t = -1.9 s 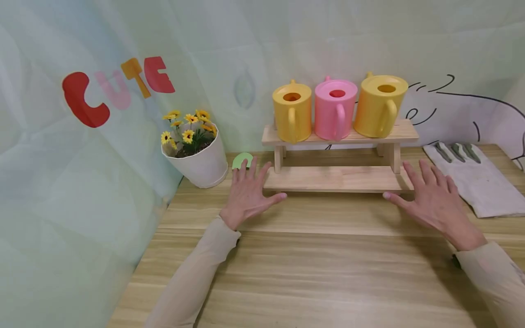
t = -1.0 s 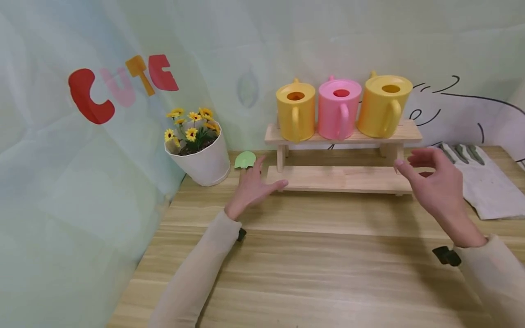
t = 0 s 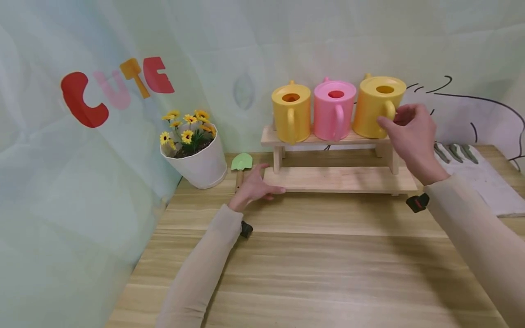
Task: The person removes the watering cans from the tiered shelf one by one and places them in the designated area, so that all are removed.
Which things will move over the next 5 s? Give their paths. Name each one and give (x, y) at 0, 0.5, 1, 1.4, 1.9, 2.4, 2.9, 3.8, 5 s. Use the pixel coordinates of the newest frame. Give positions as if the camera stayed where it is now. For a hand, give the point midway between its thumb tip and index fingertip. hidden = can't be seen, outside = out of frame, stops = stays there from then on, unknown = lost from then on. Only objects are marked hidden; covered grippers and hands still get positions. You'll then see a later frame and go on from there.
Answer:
large yellow watering can: (378, 108) (379, 107) (378, 108) (379, 108) (382, 109) (387, 113) (393, 125) (404, 170) (401, 201)
right hand: (375, 114) (366, 112) (365, 113) (372, 115) (377, 118) (384, 125) (394, 141) (403, 189) (400, 218)

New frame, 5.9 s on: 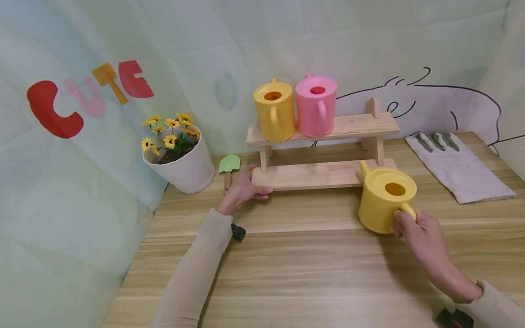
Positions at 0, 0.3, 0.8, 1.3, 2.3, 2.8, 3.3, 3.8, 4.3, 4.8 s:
large yellow watering can: (386, 200) (385, 204) (386, 206) (387, 207) (382, 216) stops
right hand: (385, 218) (384, 222) (383, 225) (380, 227) (399, 204) (392, 168) (357, 136) (324, 125) (312, 115) (307, 117)

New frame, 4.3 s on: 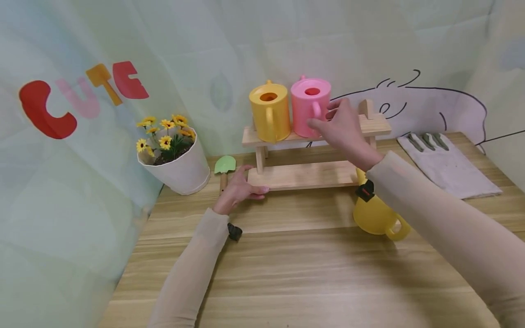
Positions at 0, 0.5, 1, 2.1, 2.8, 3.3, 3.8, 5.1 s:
pink watering can: (310, 108) (310, 108) (310, 107) (310, 107) (311, 107) (313, 107) (318, 109) (327, 136)
right hand: (307, 116) (302, 118) (300, 118) (296, 114) (303, 115) (307, 115) (314, 120) (326, 151)

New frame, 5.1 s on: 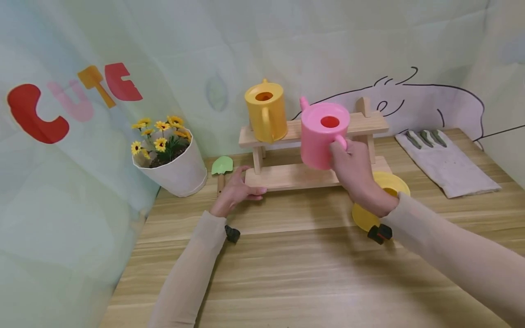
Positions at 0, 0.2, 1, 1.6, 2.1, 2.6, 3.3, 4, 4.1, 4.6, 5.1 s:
pink watering can: (324, 136) (325, 142) (329, 172) (332, 193) (334, 201) (332, 204) (332, 206) stops
right hand: (323, 151) (324, 159) (329, 191) (332, 213) (333, 221) (331, 223) (331, 228) (325, 229) (325, 229) (327, 227) (336, 223)

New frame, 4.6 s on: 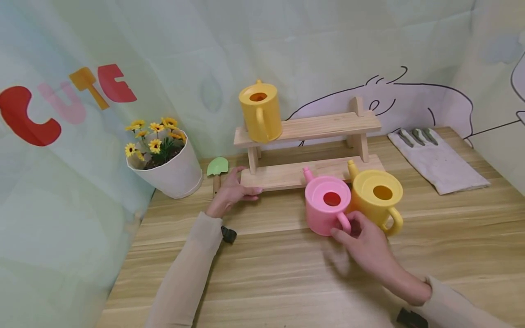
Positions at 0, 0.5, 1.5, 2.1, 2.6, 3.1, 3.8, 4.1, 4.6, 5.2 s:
right hand: (323, 226) (331, 222) (322, 171) (283, 136) (261, 125) (252, 125) (244, 128) (243, 128) (242, 126) (242, 122)

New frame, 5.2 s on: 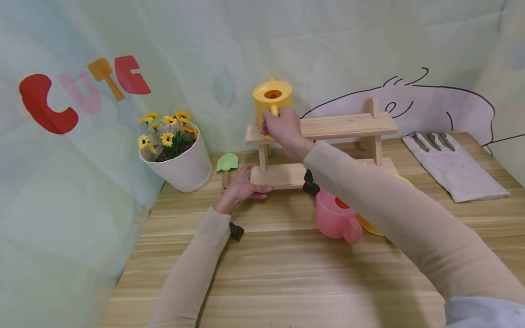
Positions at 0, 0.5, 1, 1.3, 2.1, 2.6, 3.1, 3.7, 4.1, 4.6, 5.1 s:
small yellow watering can: (272, 109) (273, 110) (275, 110) (275, 110) (275, 123) (276, 141) (278, 165) (283, 194) (284, 204) (283, 207) (284, 209)
right hand: (255, 119) (261, 118) (263, 116) (263, 119) (267, 136) (274, 157) (278, 184) (283, 216) (284, 225) (282, 227) (282, 230)

